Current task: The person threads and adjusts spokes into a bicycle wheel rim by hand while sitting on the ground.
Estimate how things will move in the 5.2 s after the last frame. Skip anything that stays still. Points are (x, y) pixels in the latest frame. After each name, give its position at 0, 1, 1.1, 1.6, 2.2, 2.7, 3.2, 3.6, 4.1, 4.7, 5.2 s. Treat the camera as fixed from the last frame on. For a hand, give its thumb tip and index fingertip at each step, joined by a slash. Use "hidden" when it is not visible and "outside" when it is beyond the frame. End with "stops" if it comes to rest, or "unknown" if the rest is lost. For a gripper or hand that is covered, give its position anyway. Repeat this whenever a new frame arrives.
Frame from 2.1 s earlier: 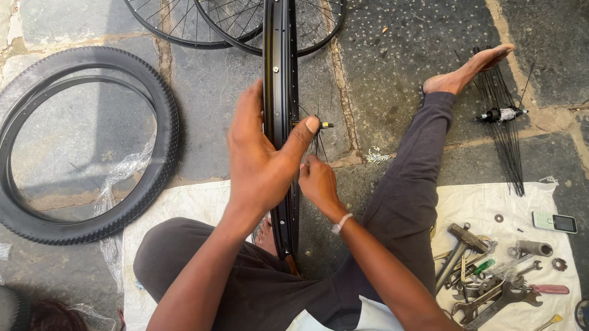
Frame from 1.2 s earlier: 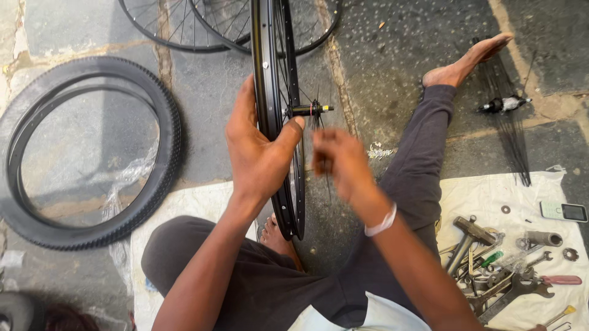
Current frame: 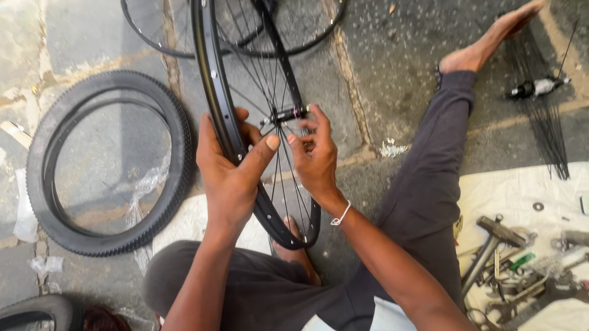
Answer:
black bicycle wheel with hub and loose spokes: (262, 115) (257, 122) (257, 121) (271, 116) (274, 113) (269, 102) (267, 107) (274, 117) (269, 122) stops
left hand: (275, 136)/(246, 115) (268, 151)/(238, 128) (270, 153)/(239, 127) (283, 157)/(263, 124) (293, 151)/(264, 137) (302, 156)/(282, 129) (317, 139)/(289, 117) (327, 139)/(299, 114) (321, 140)/(292, 118) (313, 134)/(292, 115) (315, 134)/(294, 113)
right hand: (291, 131)/(311, 102) (299, 140)/(304, 151) (301, 152)/(307, 143) (281, 133)/(281, 121) (411, 155)/(417, 151) (409, 150)/(416, 144) (387, 107)/(387, 111) (283, 115)/(263, 88) (280, 119)/(267, 92) (280, 116)/(281, 105) (286, 112)/(290, 101)

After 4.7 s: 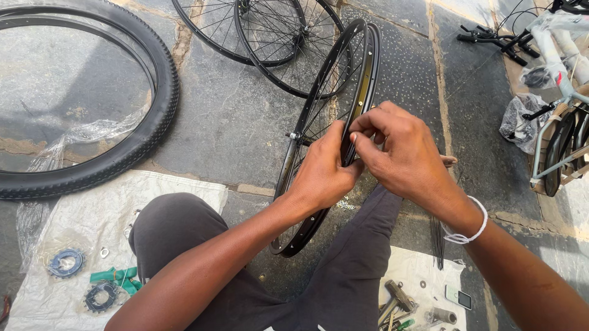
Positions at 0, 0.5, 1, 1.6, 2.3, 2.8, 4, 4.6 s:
black bicycle wheel with hub and loose spokes: (327, 136) (328, 137) (329, 137) (328, 136) (331, 137) (331, 133) (321, 129) (320, 125)
left hand: (362, 161)/(350, 141) (362, 162)/(352, 140) (368, 166)/(353, 144) (363, 160)/(351, 143) (362, 161)/(354, 141) (347, 115)/(334, 120) (328, 106)/(323, 86) (326, 105)/(322, 86)
right hand: (357, 137)/(357, 130) (359, 136)/(362, 131) (362, 135)/(360, 132) (357, 138)/(365, 132) (357, 144)/(359, 131) (344, 135)/(328, 129) (330, 114)/(317, 113) (327, 118)/(311, 106)

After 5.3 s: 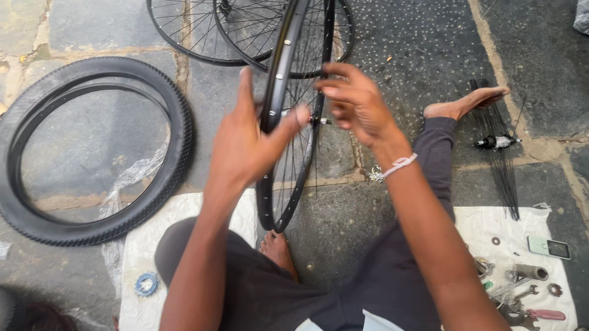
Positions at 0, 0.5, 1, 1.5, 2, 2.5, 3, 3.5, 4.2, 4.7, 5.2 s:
black bicycle wheel with hub and loose spokes: (294, 110) (293, 95) (308, 93) (317, 105) (314, 110) (315, 110) (326, 111) (318, 109) (321, 96) (326, 94) (327, 98)
small silver spoke nipple: hidden hidden hidden (354, 80) (334, 99) hidden hidden hidden hidden hidden hidden
left hand: (301, 107)/(246, 69) (294, 108)/(270, 102) (335, 120)/(313, 102) (355, 120)/(333, 99) (362, 126)/(335, 105) (363, 128)/(339, 104) (329, 94)/(322, 72) (317, 94)/(312, 70) (313, 112)/(305, 130) (328, 106)/(314, 115) (347, 130)/(319, 95)
right hand: (336, 96)/(332, 76) (380, 184)/(389, 184) (376, 179)/(381, 182) (361, 80)/(353, 79) (338, 96)/(326, 72) (337, 103)/(330, 66) (345, 99)/(328, 91) (329, 102)/(313, 85) (339, 69)/(319, 63) (324, 145)/(319, 142) (306, 133)/(315, 134)

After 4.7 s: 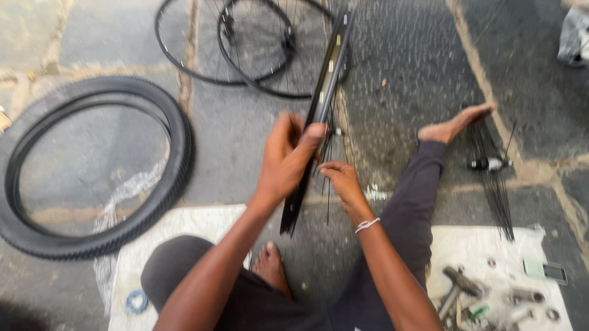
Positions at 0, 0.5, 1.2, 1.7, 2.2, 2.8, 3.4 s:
black bicycle wheel with hub and loose spokes: (318, 120) (319, 123) (312, 127) (316, 128) (325, 126) (320, 138) (315, 138)
left hand: (320, 131)/(308, 138) (339, 154)/(313, 120) (332, 168)/(321, 142) (330, 168)/(310, 165) (350, 171)/(332, 156) (356, 161)/(335, 147) (349, 156)/(338, 142)
right hand: (318, 165)/(314, 162) (301, 153)/(310, 154) (317, 154)/(312, 138) (373, 192)/(377, 185) (368, 157)/(368, 161) (338, 142)/(327, 119) (337, 147)/(340, 136)

